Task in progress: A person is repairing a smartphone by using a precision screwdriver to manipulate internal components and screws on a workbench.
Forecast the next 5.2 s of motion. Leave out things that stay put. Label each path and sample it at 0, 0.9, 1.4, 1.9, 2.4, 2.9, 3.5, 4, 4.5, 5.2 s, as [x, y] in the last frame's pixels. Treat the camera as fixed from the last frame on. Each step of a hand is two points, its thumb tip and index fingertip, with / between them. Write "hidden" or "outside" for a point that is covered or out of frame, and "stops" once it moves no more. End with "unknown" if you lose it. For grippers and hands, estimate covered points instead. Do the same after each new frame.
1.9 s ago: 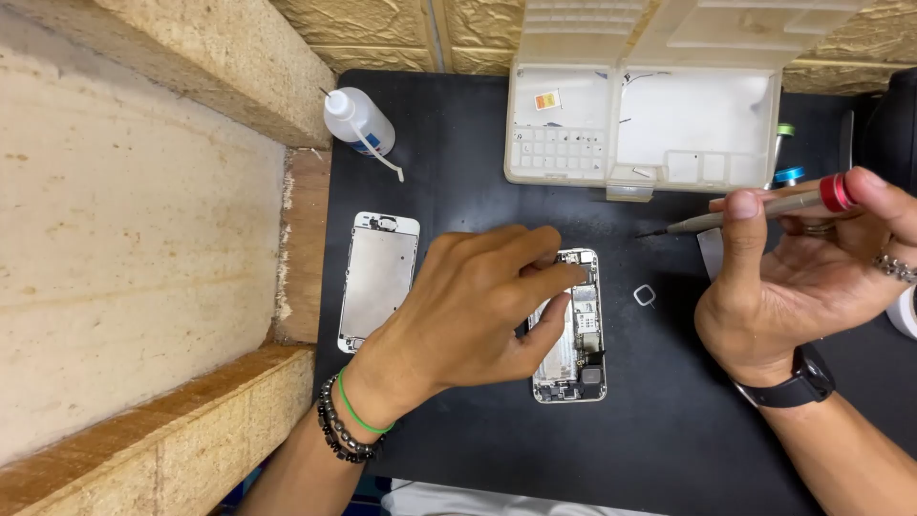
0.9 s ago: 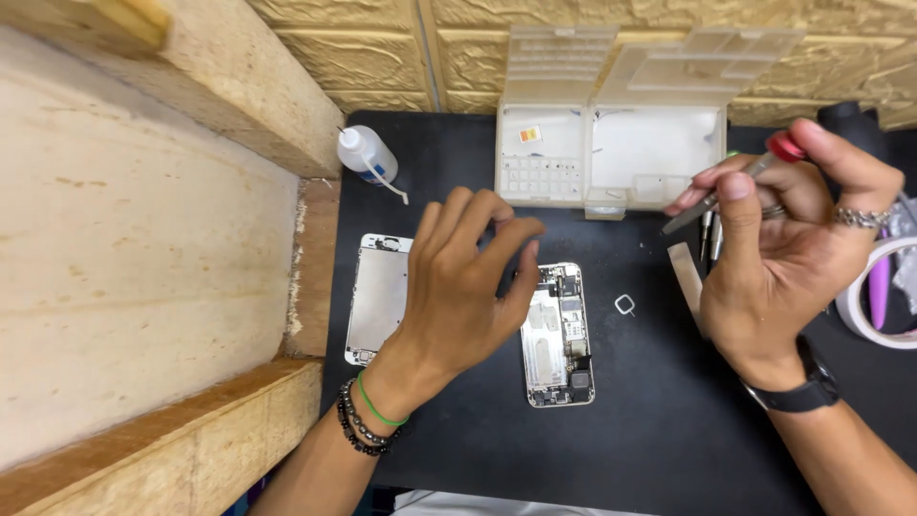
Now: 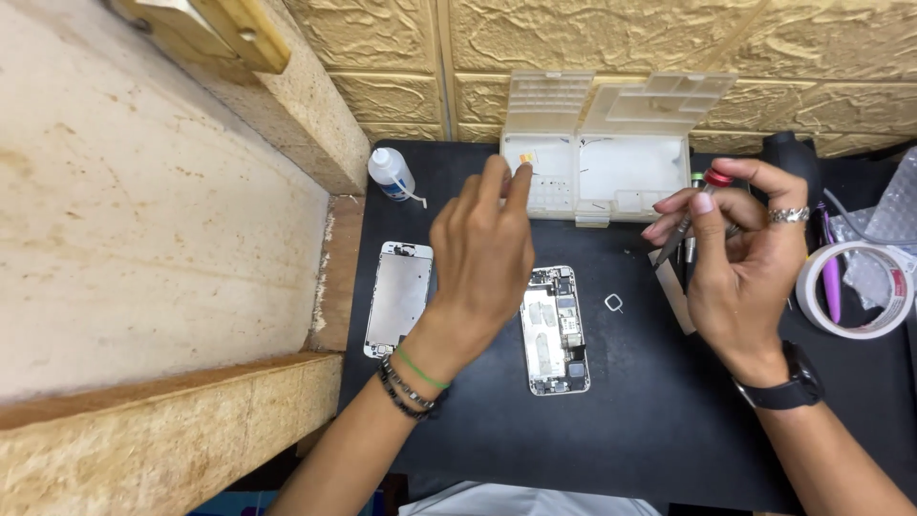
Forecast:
red-capped precision screwdriver: [688, 219] [686, 262] [717, 270] [711, 249] [722, 263] [708, 259] [695, 271] [722, 266] [721, 262] [713, 260]
small orange and white SIM card in tray: [526, 158] hidden hidden hidden [644, 237] [635, 240] stops
left hand: [499, 214]/[523, 168] [532, 153]/[526, 156] [529, 137]/[527, 145] [672, 224]/[676, 215] [665, 245]/[670, 239] [637, 250]/[639, 242] [621, 246]/[621, 238] [539, 337]/[576, 261] [548, 368]/[562, 272] [524, 366]/[579, 275]
right hand: [705, 191]/[726, 174] [687, 250]/[707, 232] [705, 248]/[717, 222] [669, 226]/[656, 221] [657, 239]/[645, 227] [642, 245]/[640, 225] [629, 248]/[634, 242] [642, 242]/[649, 239] stops

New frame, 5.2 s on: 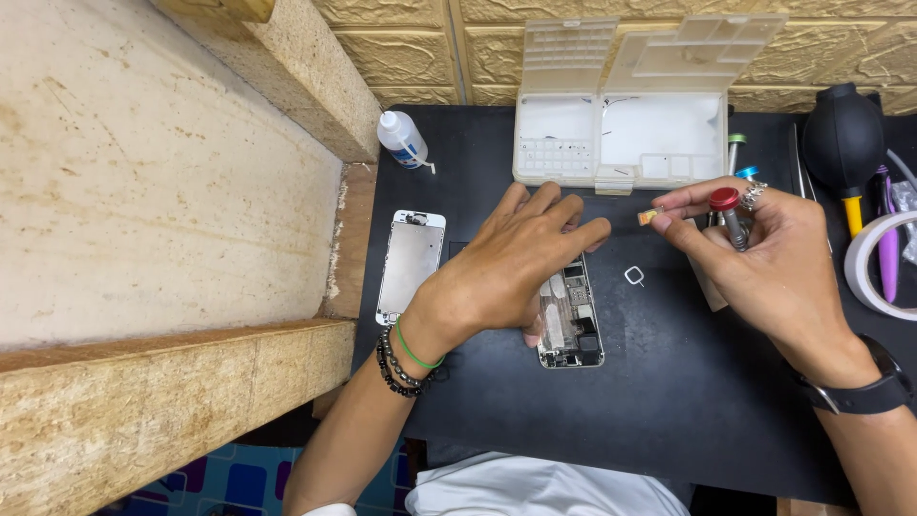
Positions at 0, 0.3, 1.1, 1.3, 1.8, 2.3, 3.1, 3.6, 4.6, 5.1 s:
red-capped precision screwdriver: [736, 234] [737, 230] [746, 231] [744, 241] [753, 256] [747, 261] [744, 253] [745, 256] [740, 267] [713, 276]
small orange and white SIM card in tray: [648, 216] [651, 214] [654, 218] [646, 232] [645, 253] [639, 257] [638, 250] [637, 252] [634, 263] [630, 266]
opened smartphone body: [567, 305] [566, 306] [583, 283] [599, 286] [622, 284] [619, 287] [624, 289] [622, 288] [613, 289] [613, 298]
left hand: [531, 343]/[589, 249] [547, 342]/[586, 261] [581, 271]/[573, 241] [590, 279]/[576, 246] [603, 285]/[576, 252] [605, 288]/[576, 253] [606, 283]/[575, 249] [603, 283]/[575, 250] [597, 289]/[570, 255] [599, 292]/[572, 258]
right hand: [655, 215]/[660, 211] [660, 211]/[663, 210] [664, 215]/[664, 215] [655, 231]/[650, 232] [655, 254]/[652, 237] [644, 258]/[643, 241] [647, 249]/[647, 241] [644, 253]/[649, 243] [643, 268]/[653, 257] [636, 268]/[641, 269]

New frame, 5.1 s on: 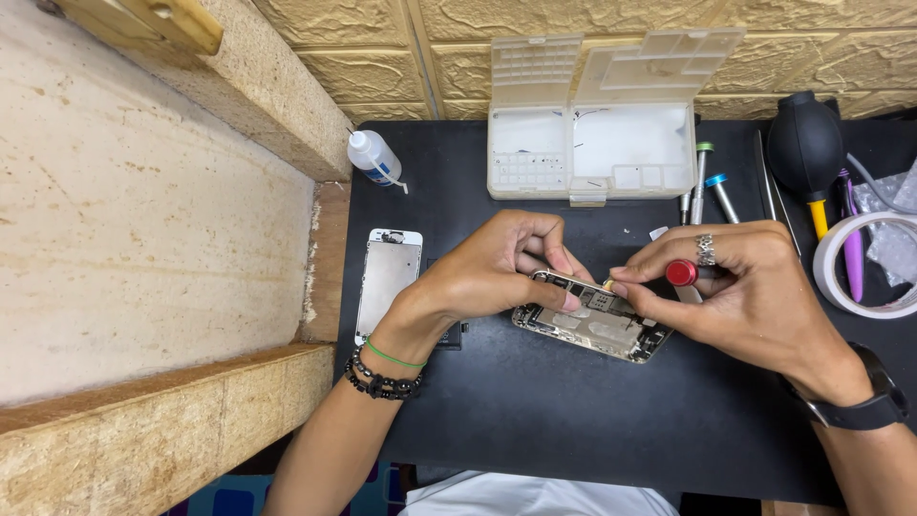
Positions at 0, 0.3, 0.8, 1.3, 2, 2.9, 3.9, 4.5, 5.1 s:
red-capped precision screwdriver: [691, 292] [689, 285] [680, 295] [677, 284] [712, 269] [717, 239] [711, 209] [686, 222] [679, 222]
small orange and white SIM card in tray: [609, 284] [610, 280] [601, 264] [600, 266] hidden hidden hidden hidden hidden
opened smartphone body: [593, 315] [600, 311] [594, 291] [597, 289] [577, 295] [555, 325] stops
left hand: [580, 310]/[551, 277] [583, 300]/[551, 270] [578, 277]/[544, 253] [578, 277]/[546, 253] [568, 275]/[554, 247] [564, 309]/[567, 250] [537, 271]/[571, 267] [544, 272]/[564, 254] [472, 165]/[491, 155]
right hand: [614, 285]/[620, 286] [617, 282]/[616, 282] [589, 310]/[608, 253] [595, 283]/[608, 257] [631, 285]/[612, 260] [646, 237]/[642, 186] [721, 195]/[749, 175] [689, 219]/[728, 207] [684, 221]/[724, 198]

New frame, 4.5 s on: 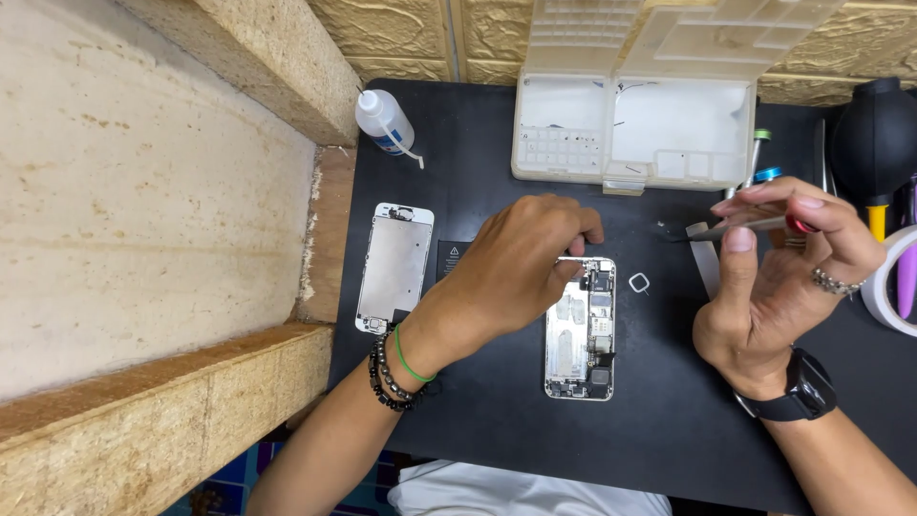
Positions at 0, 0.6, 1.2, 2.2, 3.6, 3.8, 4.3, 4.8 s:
left hand: [567, 265]/[591, 247] [501, 143]/[525, 131] [558, 269]/[545, 241] [567, 269]/[568, 252] outside [616, 409]/[641, 340] [553, 229]/[544, 204] [566, 185]/[566, 206]
right hand: [748, 224]/[802, 214] [738, 224]/[797, 202] [737, 221]/[810, 189] [737, 222]/[810, 197] [743, 227]/[752, 222] [739, 233]/[807, 199] [743, 228]/[813, 196] [744, 225]/[815, 198]

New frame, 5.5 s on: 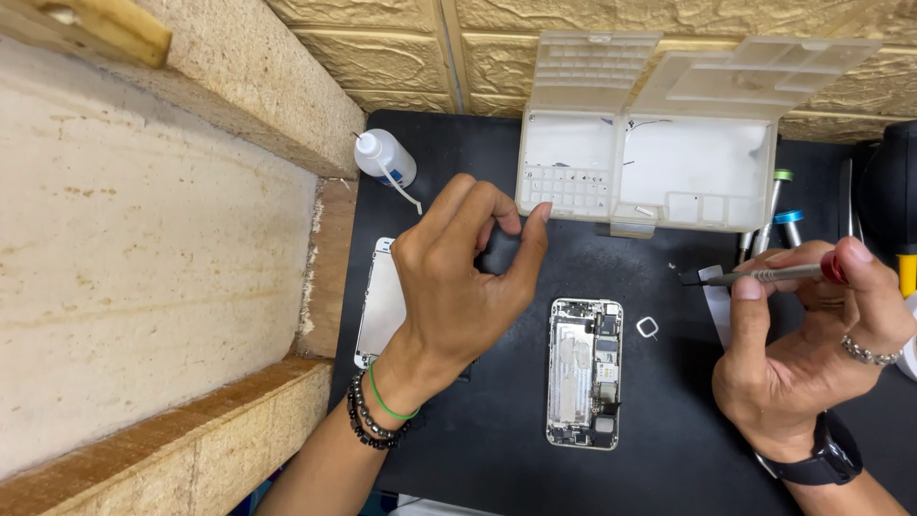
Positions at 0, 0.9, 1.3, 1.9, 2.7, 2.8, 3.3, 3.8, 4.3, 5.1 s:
red-capped precision screwdriver: [765, 275] [776, 269] [779, 257] [732, 318] [699, 331] stops
green-capped precision screwdriver: [768, 224] [768, 224] [768, 224] [768, 224] [768, 224] [768, 224] [768, 224] [768, 224] [770, 229] [724, 117]
left hand: [537, 197]/[507, 241] [520, 182]/[514, 192] [525, 189]/[521, 194] [511, 198]/[506, 220] [531, 220]/[518, 238] [533, 221]/[518, 238] [533, 223]/[520, 243] [555, 322]/[611, 312] [547, 314]/[619, 318] [525, 269]/[570, 260]
right hand: [753, 273]/[846, 252] [751, 265]/[853, 255] [751, 266]/[875, 229] [737, 344]/[801, 269] [699, 341]/[754, 287] [718, 333]/[778, 285] [760, 258]/[829, 189] [763, 255]/[849, 165] [765, 258]/[849, 160] [689, 126]/[848, 26]

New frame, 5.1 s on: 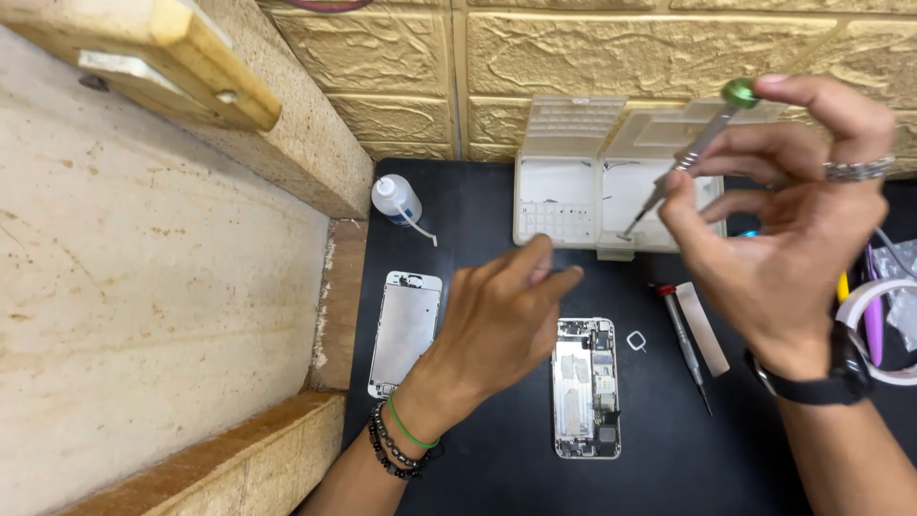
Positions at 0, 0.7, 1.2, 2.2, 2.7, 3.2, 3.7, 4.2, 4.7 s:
green-capped precision screwdriver: [689, 156] [632, 157] [648, 150] [659, 187] [655, 183] [698, 153] [715, 140] [712, 138] [720, 132]
left hand: [533, 289]/[572, 278] [491, 247]/[534, 228] [497, 250]/[539, 228] [598, 271]/[579, 233] [573, 254]/[569, 237] [542, 229]/[556, 213] [569, 223]/[593, 207] [575, 217]/[594, 197] [559, 204]/[575, 180]
right hand: [663, 164]/[768, 94] [614, 168]/[677, 117] [632, 151]/[713, 100] [666, 185]/[730, 120] [656, 182]/[742, 119] [685, 148]/[797, 110] [703, 133]/[823, 98] [701, 130]/[821, 91] [701, 137]/[811, 70]

